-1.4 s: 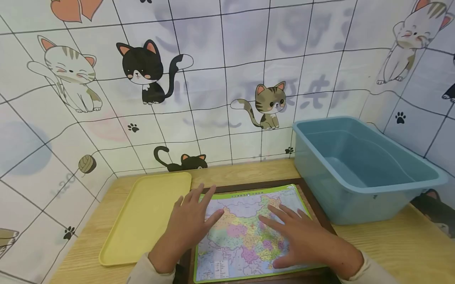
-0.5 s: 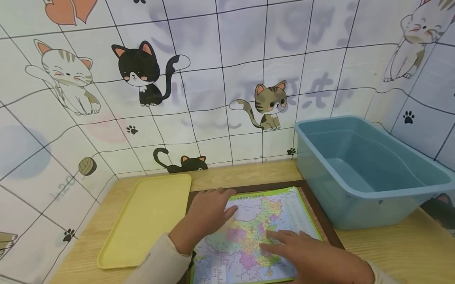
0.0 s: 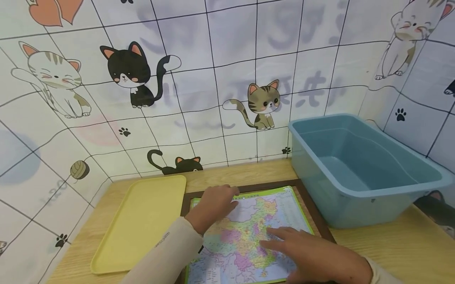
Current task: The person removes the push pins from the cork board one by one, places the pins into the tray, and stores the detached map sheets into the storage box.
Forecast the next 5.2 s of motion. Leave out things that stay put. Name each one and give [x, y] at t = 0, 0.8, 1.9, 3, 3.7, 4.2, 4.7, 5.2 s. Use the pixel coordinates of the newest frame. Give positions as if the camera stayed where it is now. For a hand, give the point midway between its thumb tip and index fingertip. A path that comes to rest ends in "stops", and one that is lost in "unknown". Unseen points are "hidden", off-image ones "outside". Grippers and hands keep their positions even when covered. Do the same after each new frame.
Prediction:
right hand: [273, 268] [270, 276] stops

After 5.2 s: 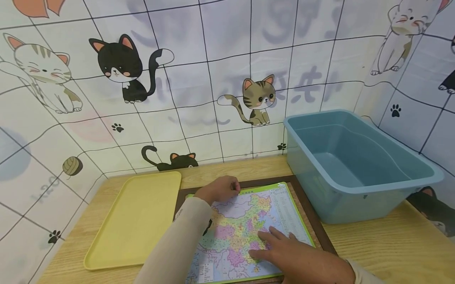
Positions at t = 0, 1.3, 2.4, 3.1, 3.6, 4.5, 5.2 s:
small metal push pin: [237, 190] [237, 191] [237, 191] [237, 192] [233, 191] [205, 191] [187, 202]
left hand: [241, 193] [240, 194] [241, 196] [241, 197] [238, 193] [209, 193] [190, 206]

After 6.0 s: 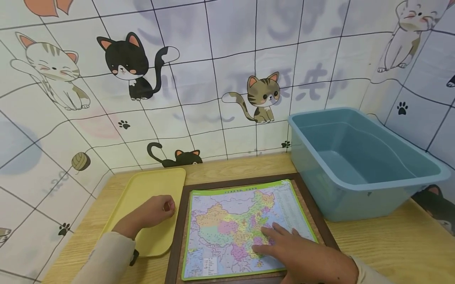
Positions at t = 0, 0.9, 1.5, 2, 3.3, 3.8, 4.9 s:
left hand: [175, 211] [174, 214] [173, 207] [183, 197] [195, 207] [204, 201] [205, 193]
right hand: [264, 273] [265, 273] [265, 274] [265, 272] [266, 270] [266, 272] [266, 248]

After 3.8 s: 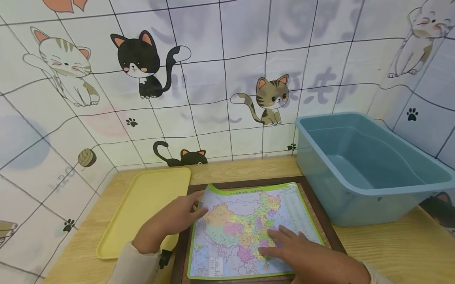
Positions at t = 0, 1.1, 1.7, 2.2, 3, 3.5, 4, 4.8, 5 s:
green-bordered map sheet: [255, 227] [251, 226] [252, 224] [253, 219] [248, 192] [244, 173] [257, 160] [282, 152] [288, 149]
left hand: [211, 201] [212, 193] [210, 188] [207, 182] [192, 170] [182, 166] [196, 155] [226, 135] [235, 132]
right hand: [273, 275] [274, 250] [335, 206] [344, 203] [345, 200] [348, 199] [348, 199] [352, 204] [351, 203]

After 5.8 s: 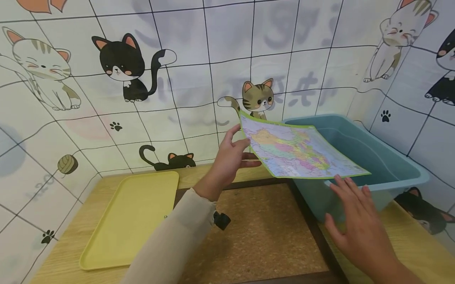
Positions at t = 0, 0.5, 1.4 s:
green-bordered map sheet: [294, 150] [305, 151] [318, 157]
left hand: [249, 130] [261, 130] [281, 130]

